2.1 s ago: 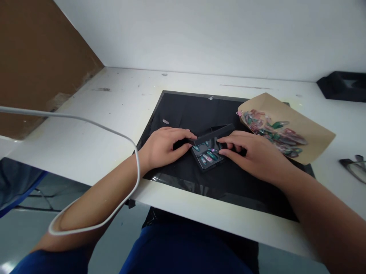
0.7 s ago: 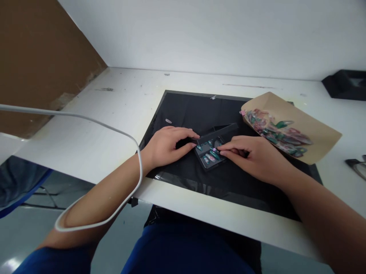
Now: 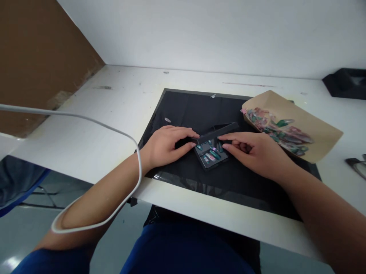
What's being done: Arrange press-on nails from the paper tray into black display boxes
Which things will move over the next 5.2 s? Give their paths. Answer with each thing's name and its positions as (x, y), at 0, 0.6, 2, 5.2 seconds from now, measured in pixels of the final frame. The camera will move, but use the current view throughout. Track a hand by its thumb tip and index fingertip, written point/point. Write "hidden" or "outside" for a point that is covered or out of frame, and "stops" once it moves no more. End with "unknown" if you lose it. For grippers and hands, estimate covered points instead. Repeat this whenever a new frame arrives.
black display box filled with nails: (211, 149) (213, 149) (172, 121) (93, 88)
left hand: (193, 144)/(198, 136) (193, 142)/(208, 135) (177, 131)/(179, 117) unknown
right hand: (225, 146)/(219, 139) (235, 142)/(237, 132) (222, 150)/(215, 144) unknown

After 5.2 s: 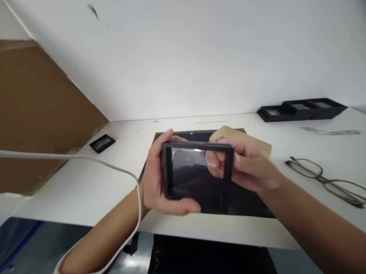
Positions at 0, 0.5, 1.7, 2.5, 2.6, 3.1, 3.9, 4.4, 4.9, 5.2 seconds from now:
black hinged display box with clear window: (198, 177) (178, 155) (193, 171) (194, 167) (193, 167) (187, 158) (207, 162) (204, 162) (201, 159) (204, 163)
left hand: (199, 196)/(178, 138) (181, 159)/(170, 170) (200, 185)/(201, 174) unknown
right hand: (231, 159)/(225, 167) (214, 151)/(193, 147) (206, 168)/(202, 176) (198, 160)/(192, 164) (194, 162)/(189, 169) (197, 168)/(198, 161) (212, 151)/(198, 147) (208, 151)/(192, 163) (201, 171)/(195, 168) (199, 162)/(195, 158)

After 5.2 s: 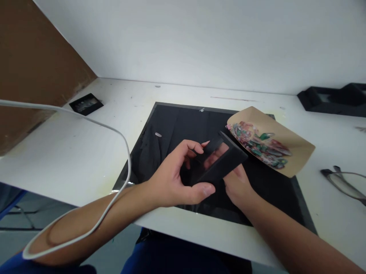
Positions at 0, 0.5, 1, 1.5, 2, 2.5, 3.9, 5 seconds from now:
black hinged display box with clear window: (219, 160) (212, 152) (212, 154) (215, 176) (201, 183) (199, 191) (194, 190) (186, 148)
left hand: (216, 192)/(203, 153) (215, 178)/(198, 141) (213, 179)/(195, 135) (210, 226)/(201, 128) (205, 241)/(220, 149) (205, 247)/(223, 160) (187, 213)/(194, 134) (181, 129)/(164, 108)
right hand: (211, 158)/(205, 148) (212, 171)/(207, 136) (211, 172)/(203, 145) (229, 174)/(212, 142) (202, 183)/(188, 161) (202, 196)/(194, 151) (226, 200)/(193, 154) (199, 165)/(195, 155)

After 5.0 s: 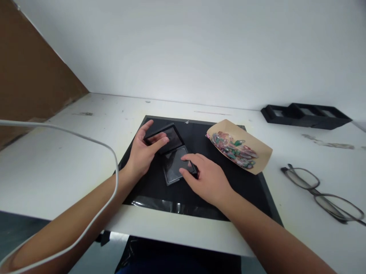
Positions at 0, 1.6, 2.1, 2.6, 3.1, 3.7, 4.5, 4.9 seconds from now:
green press-on nail: hidden (242, 124) (203, 156) (190, 176) (186, 175) (188, 167) (183, 168) (185, 171)
left hand: (168, 139)/(153, 121) (147, 133)/(131, 124) (151, 147)/(146, 129) (190, 192)/(198, 167) (189, 187)/(194, 175) (191, 177)/(191, 172) (188, 176)/(185, 172) (190, 180)/(187, 176)
right hand: (183, 169)/(181, 161) (237, 131)/(238, 131) (199, 162)/(202, 167) (188, 181)/(195, 186) (185, 181)/(190, 187) (190, 173)/(191, 179) (181, 182)/(191, 183) (182, 183)/(189, 185)

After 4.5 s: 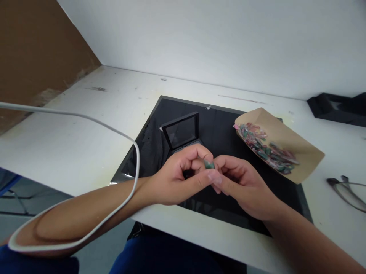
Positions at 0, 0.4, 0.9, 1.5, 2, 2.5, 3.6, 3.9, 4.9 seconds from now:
black hinged display box with clear window: (183, 135) (183, 135) (183, 135) (183, 135) (182, 130) (217, 153) (212, 149) stops
green press-on nail: (210, 165) (213, 170) (221, 168) (219, 160) (224, 169) (227, 176) (227, 160) (227, 160) (224, 163)
green press-on nail: hidden hidden (214, 166) (191, 155) (186, 156) (207, 157) hidden hidden (210, 168)
left hand: (216, 177)/(212, 172) (220, 183)/(214, 177) (221, 178)/(212, 173) (207, 160)/(191, 160) (204, 161)/(188, 162) (210, 156)/(209, 162) (209, 166)/(203, 170) (208, 167)/(201, 168) (209, 170)/(208, 163)
right hand: (205, 183)/(216, 185) (207, 185)/(214, 186) (217, 176)/(221, 182) (217, 165)/(219, 171) (204, 170)/(198, 169) (233, 181)/(237, 190) (232, 159)/(238, 163) (237, 162)/(234, 158) (233, 165)/(227, 161)

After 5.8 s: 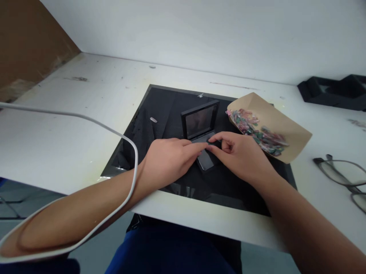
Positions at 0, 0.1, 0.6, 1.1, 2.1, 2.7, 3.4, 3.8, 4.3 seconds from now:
green press-on nail: (209, 143) (208, 142) (203, 139) (197, 146) (193, 148) stops
pale green glittery press-on nail: hidden hidden hidden hidden (256, 131) (289, 112) (275, 133) (227, 158) (209, 160)
left hand: (196, 152)/(204, 146) (199, 155)/(202, 147) (209, 180)/(209, 166) (219, 193)/(207, 169) (199, 167)/(198, 176) (199, 168)/(199, 178) (203, 168)/(209, 169) (209, 171)/(224, 146) (212, 166)/(217, 150)
right hand: (209, 145)/(211, 144) (210, 144)/(214, 143) (208, 142)/(208, 146) (203, 143)/(209, 157) (260, 134)/(255, 133) (291, 112)/(285, 110) (284, 125)/(263, 133) (221, 147)/(218, 157) (202, 155)/(196, 162)

